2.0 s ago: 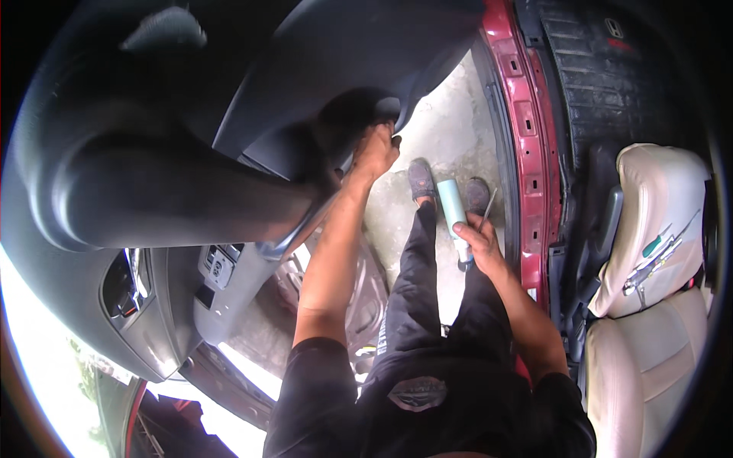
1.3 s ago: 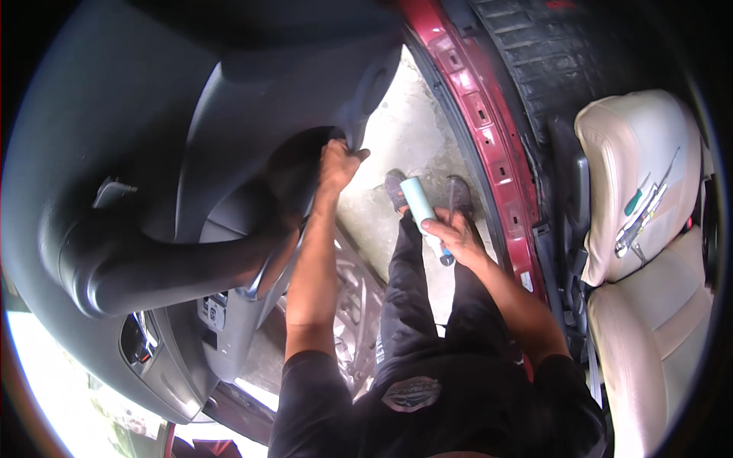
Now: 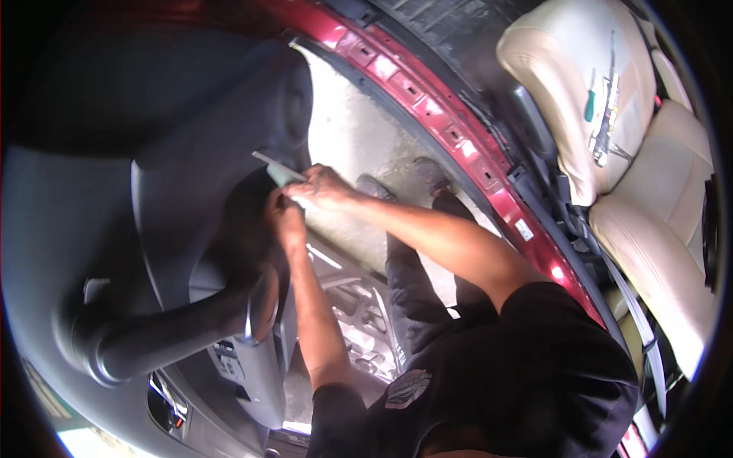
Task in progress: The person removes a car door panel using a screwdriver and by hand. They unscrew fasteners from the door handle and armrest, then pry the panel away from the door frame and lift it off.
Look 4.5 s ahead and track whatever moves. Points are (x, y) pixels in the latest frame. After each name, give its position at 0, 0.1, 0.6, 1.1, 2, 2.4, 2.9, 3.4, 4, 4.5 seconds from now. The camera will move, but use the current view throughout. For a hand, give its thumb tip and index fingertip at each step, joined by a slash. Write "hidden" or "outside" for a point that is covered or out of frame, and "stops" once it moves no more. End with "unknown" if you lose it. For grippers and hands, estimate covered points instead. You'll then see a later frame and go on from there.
mint green spray bottle: (289, 181) (295, 180) (359, 205) (347, 205) (348, 207) (346, 209) (339, 202) (307, 188) (281, 182) (281, 182)
blue and black handled screwdriver: (300, 176) (312, 172) (381, 202) (375, 203) (377, 205) (377, 208) (371, 202) (332, 189) (372, 216) (476, 161)
left hand: (285, 194)/(286, 188) (288, 189)/(289, 183) (316, 178)/(304, 184) (318, 177)/(308, 178) (320, 169)/(309, 168) (321, 174)/(308, 181) (313, 176)/(307, 172) (286, 199)/(281, 195) (355, 216)/(336, 199) (430, 172)/(414, 151)
right hand: (285, 192)/(303, 197) (304, 191)/(317, 195) (360, 211)/(368, 218) (353, 212)/(360, 217) (352, 211)/(362, 219) (352, 213)/(361, 219) (344, 207)/(352, 213) (312, 201)/(325, 208) (361, 225)/(363, 222) (454, 147)/(445, 158)

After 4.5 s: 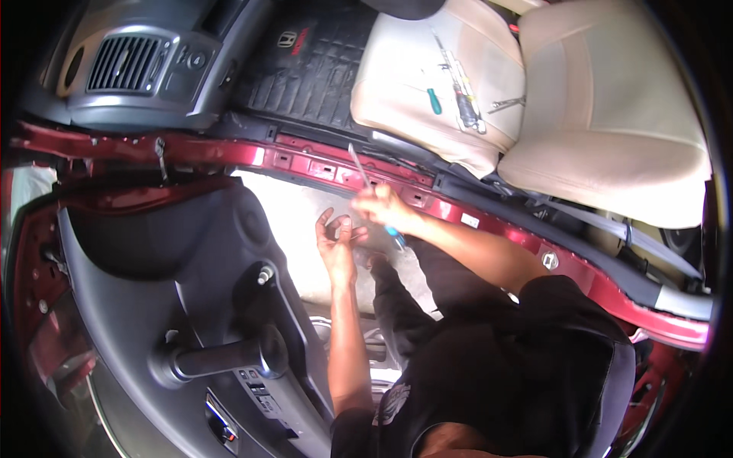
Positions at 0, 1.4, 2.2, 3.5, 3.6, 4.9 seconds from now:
blue and black handled screwdriver: (376, 200) (432, 120) (439, 90) (333, 410) (320, 429) outside
left hand: (349, 225)/(336, 217) outside outside (308, 413)/(311, 404) (297, 418)/(298, 410) (313, 417)/(315, 410)
right hand: (354, 201)/(355, 211) (410, 91)/(400, 85) (411, 73)/(400, 55) (375, 411)/(340, 412) (365, 447)/(330, 447) outside

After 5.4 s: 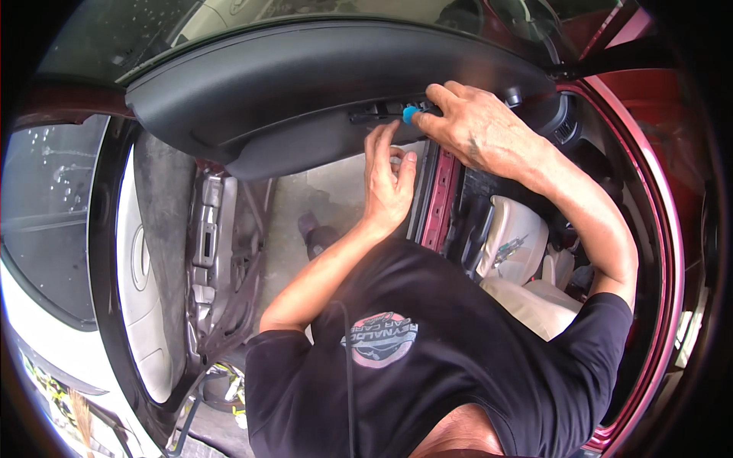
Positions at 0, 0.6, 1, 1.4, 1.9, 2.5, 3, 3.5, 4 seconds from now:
blue and black handled screwdriver: (405, 114) (427, 113) (428, 114) (427, 112) (423, 109) stops
left hand: (411, 154)/(399, 124) (421, 127)/(423, 98) (422, 121)/(427, 96) (429, 121)/(427, 93) (434, 117)/(432, 97) (424, 116)/(423, 91) (428, 120)/(424, 92) (431, 118)/(426, 96) (363, 134)/(352, 115)
right hand: (445, 131)/(434, 123) (446, 138)/(440, 120) (446, 131)/(443, 112) (450, 127)/(440, 102) (456, 120)/(436, 103) (457, 119)/(447, 93) (452, 117)/(449, 93) (453, 123)/(445, 100) (451, 117)/(437, 88)

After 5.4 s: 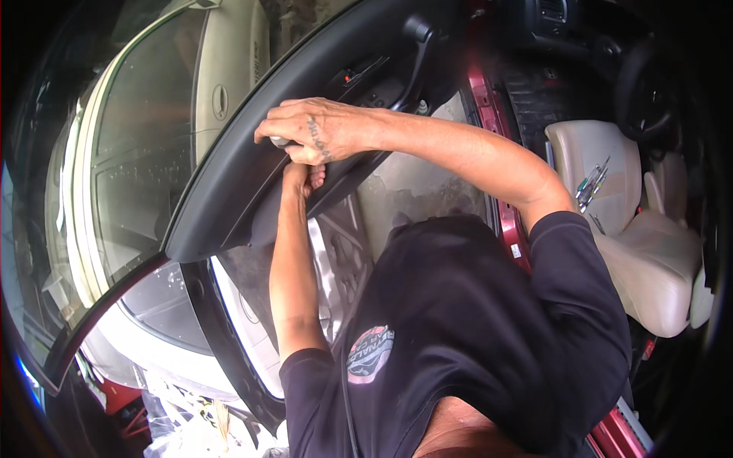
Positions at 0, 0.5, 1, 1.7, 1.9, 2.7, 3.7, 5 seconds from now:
blue and black handled screwdriver: (284, 145) (306, 125) (326, 111) (359, 88) (466, 112) (581, 165) stops
left hand: (308, 152)/(319, 159) (308, 157)/(302, 162) (312, 164)/(297, 157) (309, 158)/(300, 163) (303, 162)/(292, 170) (285, 167)/(273, 179) (484, 164)/(476, 155) (276, 240)/(279, 230)
right hand: (292, 145)/(259, 142) (307, 141)/(282, 128) (309, 134)/(301, 121) (371, 87)/(349, 74) (485, 108)/(473, 93) (570, 189)/(578, 174) (488, 150)/(486, 150) (481, 153)/(481, 159)

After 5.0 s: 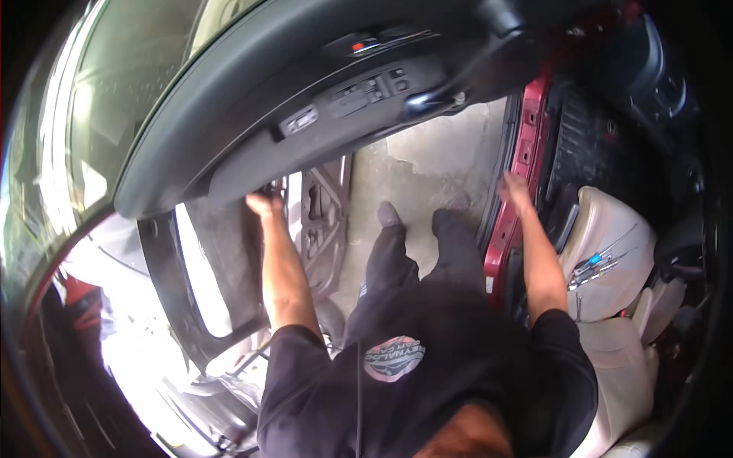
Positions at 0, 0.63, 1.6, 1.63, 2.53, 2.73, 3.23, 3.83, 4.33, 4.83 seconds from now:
long flat screwdriver with gray handle: (607, 266) (607, 266) (607, 266) (607, 266) (603, 278) (599, 288) (386, 215) (325, 193) (330, 187) (325, 192)
left hand: (250, 182)/(257, 169) (319, 163)/(318, 152) (374, 271)/(379, 271) (371, 271)/(376, 270) (391, 320)/(394, 323) (378, 294)/(383, 294) (315, 181)/(314, 165) (348, 203)/(347, 187) (345, 202)/(342, 192) (341, 203)/(339, 192)
right hand: (506, 171)/(503, 176) (488, 231)/(490, 226) (414, 271)/(417, 270) (412, 270)/(414, 269) (599, 284)/(599, 292) (596, 284)/(592, 280) (390, 245)/(391, 243) (344, 200)/(341, 194) (285, 158)/(302, 149) (291, 149)/(317, 145)

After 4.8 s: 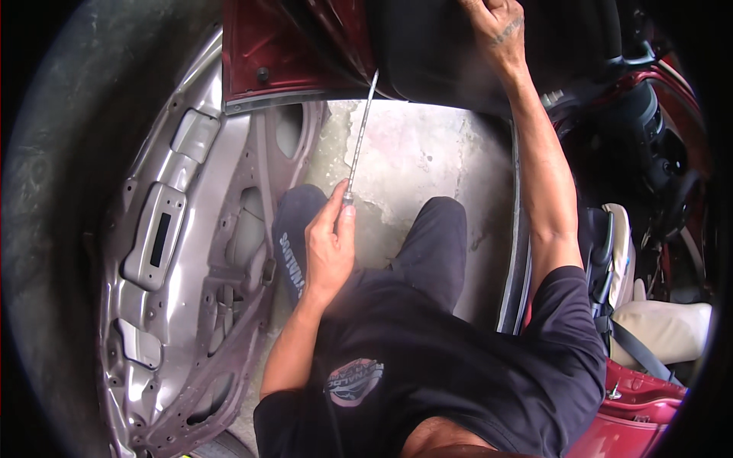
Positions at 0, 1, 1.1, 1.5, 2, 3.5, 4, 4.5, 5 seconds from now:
long flat screwdriver with gray handle: (356, 155) (330, 151) (332, 160) (307, 145) (323, 135) (388, 141) (435, 124) (448, 144) (434, 146)
dark gray car door panel: (487, 40) (487, 40) (487, 40) (478, 33) (490, 39) (493, 37) (481, 6) outside outside
left hand: (350, 211)/(344, 188) (311, 203)/(317, 180) (320, 205)/(328, 183) (293, 183)/(303, 163) (310, 173)/(307, 159) (380, 165)/(366, 181) (345, 142)/(336, 159) (334, 141)/(324, 165) (330, 138)/(307, 160)
right hand: outside/(476, 17) outside/(487, 24) outside/(489, 24) outside/(487, 23) outside/(487, 11) (468, 20)/(490, 51) (480, 52)/(510, 38) (506, 117)/(478, 101) (508, 126)/(482, 112)

